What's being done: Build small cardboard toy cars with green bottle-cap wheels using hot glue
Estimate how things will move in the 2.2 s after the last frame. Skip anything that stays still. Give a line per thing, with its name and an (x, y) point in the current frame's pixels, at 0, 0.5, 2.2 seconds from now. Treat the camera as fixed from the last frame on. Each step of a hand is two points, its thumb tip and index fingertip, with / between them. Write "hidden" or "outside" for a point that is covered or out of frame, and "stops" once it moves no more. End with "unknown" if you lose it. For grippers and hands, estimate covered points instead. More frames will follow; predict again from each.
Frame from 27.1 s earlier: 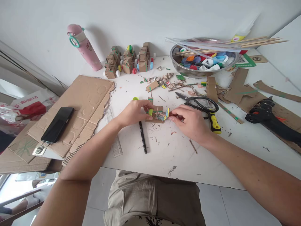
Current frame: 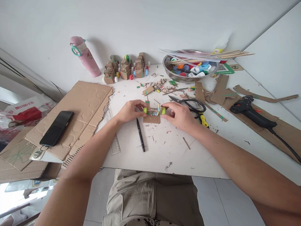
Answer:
left hand: (146, 116)/(146, 109) (137, 91)/(137, 96) (136, 96)/(136, 97)
right hand: (159, 115)/(158, 109) (165, 108)/(163, 102) unknown

